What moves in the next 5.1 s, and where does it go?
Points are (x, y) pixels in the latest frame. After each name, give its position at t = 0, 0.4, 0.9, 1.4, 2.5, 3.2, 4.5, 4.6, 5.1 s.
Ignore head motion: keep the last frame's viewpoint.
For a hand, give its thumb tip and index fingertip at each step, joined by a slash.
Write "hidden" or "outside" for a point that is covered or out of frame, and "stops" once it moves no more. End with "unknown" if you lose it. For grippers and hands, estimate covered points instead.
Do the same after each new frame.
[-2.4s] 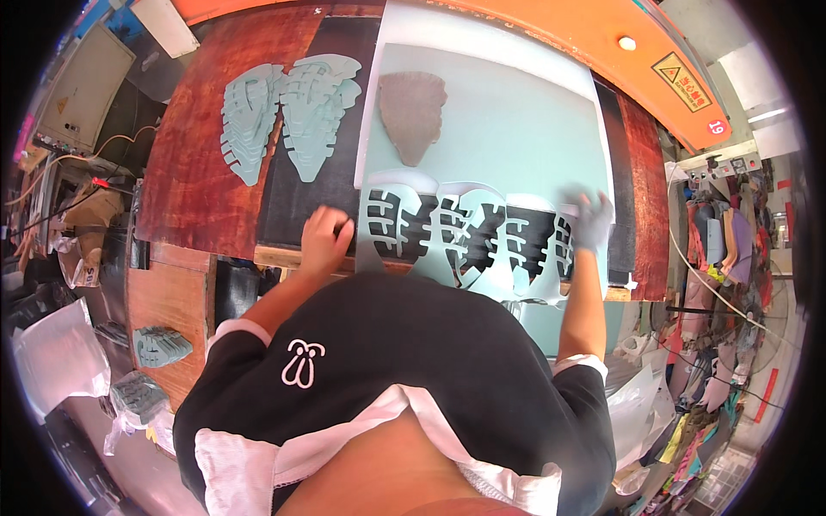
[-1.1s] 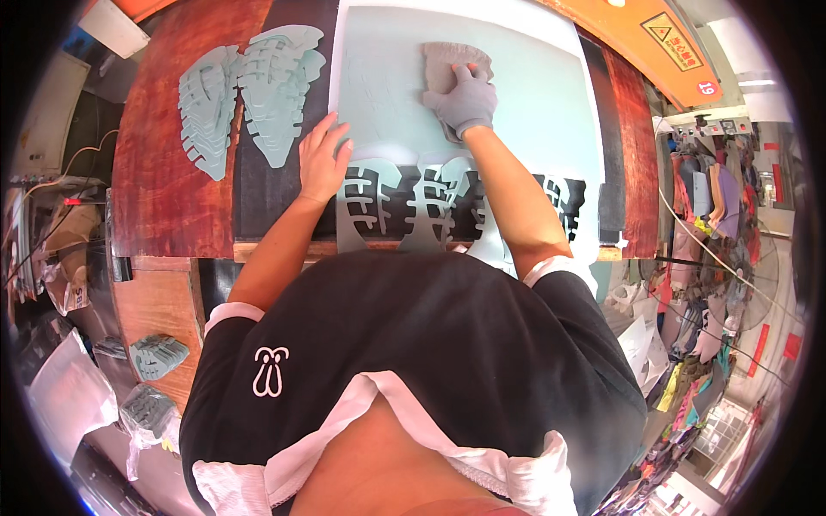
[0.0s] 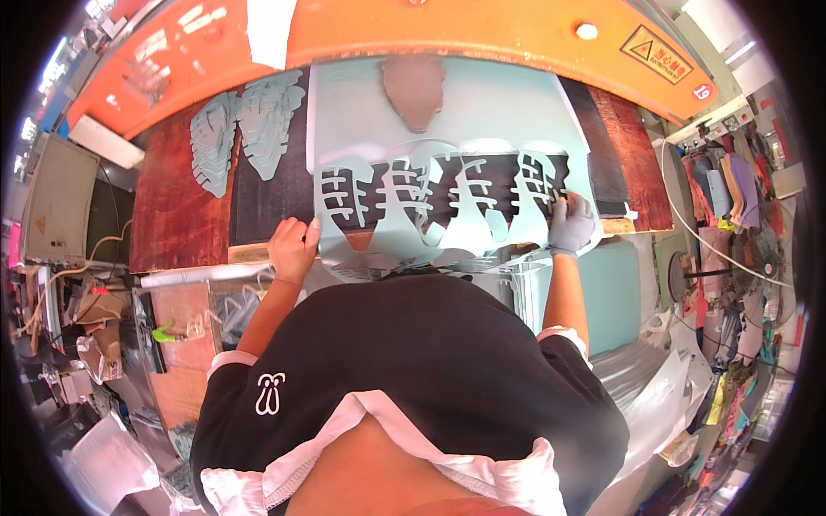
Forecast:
brown shoe-shaped cutting die: (414, 88) hidden hidden hidden (417, 86) (475, 85) (477, 93) stops
teal sheet with cutouts: (445, 155) (461, 178) (454, 190) (447, 171) (452, 146) (451, 146) (452, 150) (451, 146) (464, 179)
red wooden sliding table with cutting pad: (400, 142) (440, 189) (449, 201) (433, 176) (407, 126) (407, 126) (433, 132) (432, 129) (445, 177)
left hand: (316, 223)/(302, 240) (312, 202)/(302, 220) (301, 200)/(293, 215) (304, 189)/(294, 206) (378, 151)/(372, 131) (384, 155)/(381, 138) (318, 217)/(313, 232) (315, 221)/(309, 238) (312, 208)/(303, 226)
right hand: (559, 203)/(569, 198) (621, 109)/(610, 107) (590, 182)/(587, 186) (588, 177)/(584, 181) (395, 112)/(418, 85) (453, 100)/(476, 79) (579, 204)/(589, 202) (583, 201)/(592, 199) (624, 117)/(614, 118)

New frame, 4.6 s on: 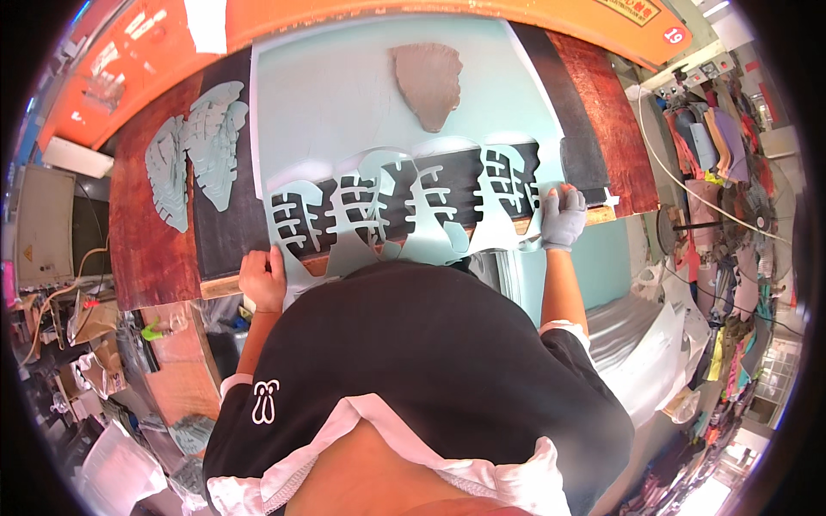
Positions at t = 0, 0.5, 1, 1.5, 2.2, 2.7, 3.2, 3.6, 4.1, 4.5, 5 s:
brown shoe-shaped cutting die: (429, 83) (429, 83) (429, 83) (429, 83) (429, 83) (429, 87) (454, 76) (496, 90) (490, 93) (485, 97) (493, 99)
teal sheet with cutouts: (407, 144) (427, 180) (423, 192) (420, 158) (416, 149) (418, 136) stops
red wooden sliding table with cutting pad: (381, 135) (404, 177) (409, 190) (412, 143) (397, 141) (402, 123) stops
left hand: (275, 248)/(273, 265) (272, 232)/(267, 248) (253, 214)/(252, 227) (251, 181)/(246, 199) (270, 252)/(269, 269) (371, 167)/(363, 144) (402, 167)/(401, 145) (401, 167)/(399, 145) (402, 164)/(400, 143) (399, 164)/(396, 143) (408, 168)/(405, 148)
right hand: (552, 192)/(562, 189) (596, 108)/(585, 107) (556, 162)/(558, 165) (556, 139)/(553, 145) (574, 195)/(575, 204) (408, 107)/(435, 77) (445, 78)/(446, 65) (477, 95)/(499, 73) (470, 97)/(494, 74) (482, 103)/(508, 80) (477, 101)/(501, 76)

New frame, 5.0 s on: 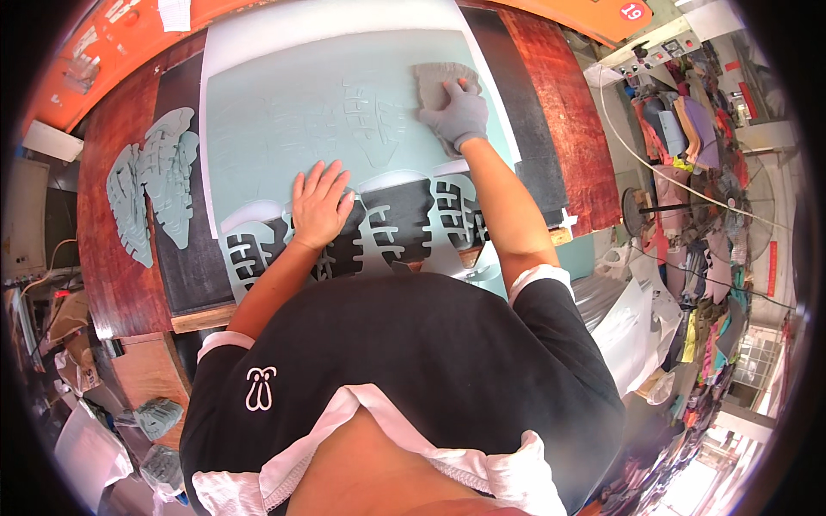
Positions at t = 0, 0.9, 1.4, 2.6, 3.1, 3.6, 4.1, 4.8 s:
brown shoe-shaped cutting die: (448, 101) (423, 81) (423, 81) (423, 81) (423, 81) (423, 81) (457, 99) (554, 161)
teal sheet with cutouts: (368, 161) (355, 137) (398, 240) (367, 196) (377, 219) (342, 116) (342, 116) (358, 168)
red wooden sliding table with cutting pad: (348, 148) (360, 117) (377, 194) (359, 157) (356, 167) (336, 117) (316, 148) (316, 148)
left hand: (350, 196)/(346, 176) (330, 181)/(326, 169) (249, 309)/(237, 301) (209, 223)/(206, 234) (237, 301)/(235, 315) (221, 233)/(218, 249) (238, 291)/(238, 305) (233, 286)/(231, 299)
right hand: (423, 117)/(451, 86) (515, 204)/(520, 206) (562, 243)/(559, 247) (509, 157)/(511, 160) (530, 217)/(530, 220) (468, 96)/(492, 79) (434, 100)/(463, 78) (503, 166)/(512, 163)

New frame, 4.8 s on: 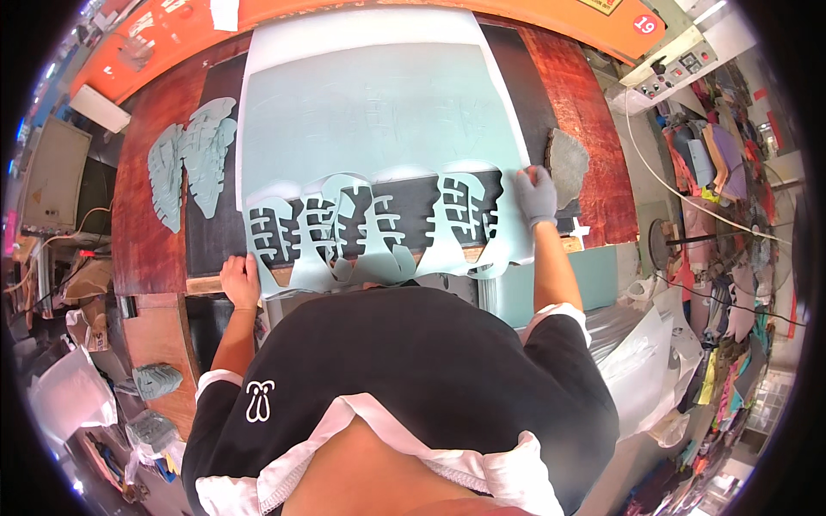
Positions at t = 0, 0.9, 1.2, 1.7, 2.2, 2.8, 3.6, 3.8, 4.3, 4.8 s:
teal sheet with cutouts: (381, 168) (365, 181) (370, 177) (350, 173) (364, 175) (376, 181) (369, 172) (367, 170) (370, 177) (380, 191)
bunch of teal cut shoe pieces: hidden hidden (276, 181) (318, 80) outside (318, 144) (315, 156) (322, 141) outside (395, 121)
left hand: (249, 257)/(245, 270) (235, 198)/(247, 191) (249, 178)/(267, 174) (251, 174)/(272, 176) (252, 175)/(270, 177) (301, 207)/(314, 207) (333, 191)/(355, 191) (333, 193)/(357, 186) (330, 199)/(356, 195) (326, 211)/(344, 213)
right hand: (517, 177)/(527, 176) (488, 162)/(502, 147) (297, 200)/(283, 172) (338, 47)/(338, 60) outside (327, 159)/(323, 152) (337, 184)/(327, 168) (340, 148)/(347, 141) outside (411, 150)/(414, 148)

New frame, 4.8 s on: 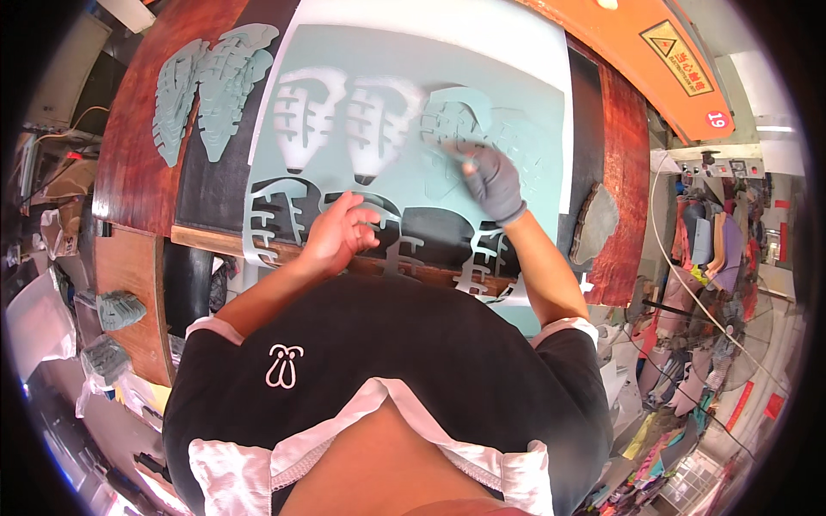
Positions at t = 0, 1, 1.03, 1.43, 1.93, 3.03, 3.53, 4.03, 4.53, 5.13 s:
teal sheet with cutouts: (407, 181) (408, 170) (409, 169) (411, 174) (411, 175) (413, 162) (416, 158) (408, 162) stops
bunch of teal cut shoe pieces: (458, 123) (481, 91) (495, 75) (612, 27) (538, 160) (580, 70) (613, 73) (537, 165) (411, 155) outside
left hand: (349, 194)/(367, 200) (425, 197)/(446, 198) (424, 197)/(446, 199) (419, 197)/(440, 199) (458, 214)/(460, 216) (490, 177)/(493, 147) (486, 166)/(489, 141) (564, 170)/(555, 123) (377, 182)/(345, 115) (232, 208)/(224, 192)
right hand: (466, 163)/(467, 158) (495, 94)/(501, 103) (519, 70)/(518, 81) (619, 47)/(614, 40) (534, 191)/(535, 181) (621, 56)/(609, 59) (670, 79)/(652, 78) (612, 143)/(580, 132) (437, 133)/(418, 104) outside

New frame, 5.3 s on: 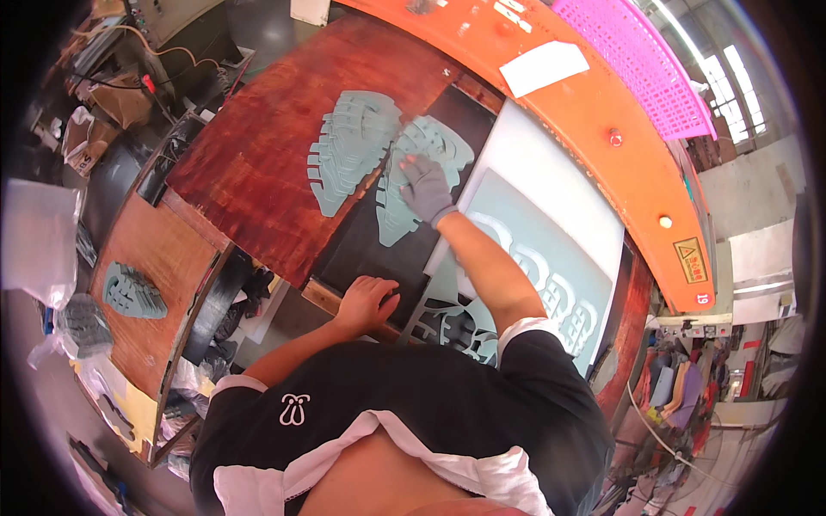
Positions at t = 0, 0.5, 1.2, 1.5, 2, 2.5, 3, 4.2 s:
teal sheet with cutouts: (516, 290) (516, 290) (491, 307) (499, 306) (568, 386) (503, 491) outside outside
left hand: (395, 299)/(394, 287) (394, 282)/(392, 273) (395, 280)/(396, 274) (449, 228)/(444, 234) (579, 282)/(573, 280) (592, 393)/(585, 393) (545, 481)/(539, 477) outside
right hand: (410, 184)/(409, 161) (557, 307)/(568, 303) (568, 382)/(563, 380) (591, 333)/(586, 331) (591, 470)/(589, 462) outside outside (278, 494)/(264, 494)

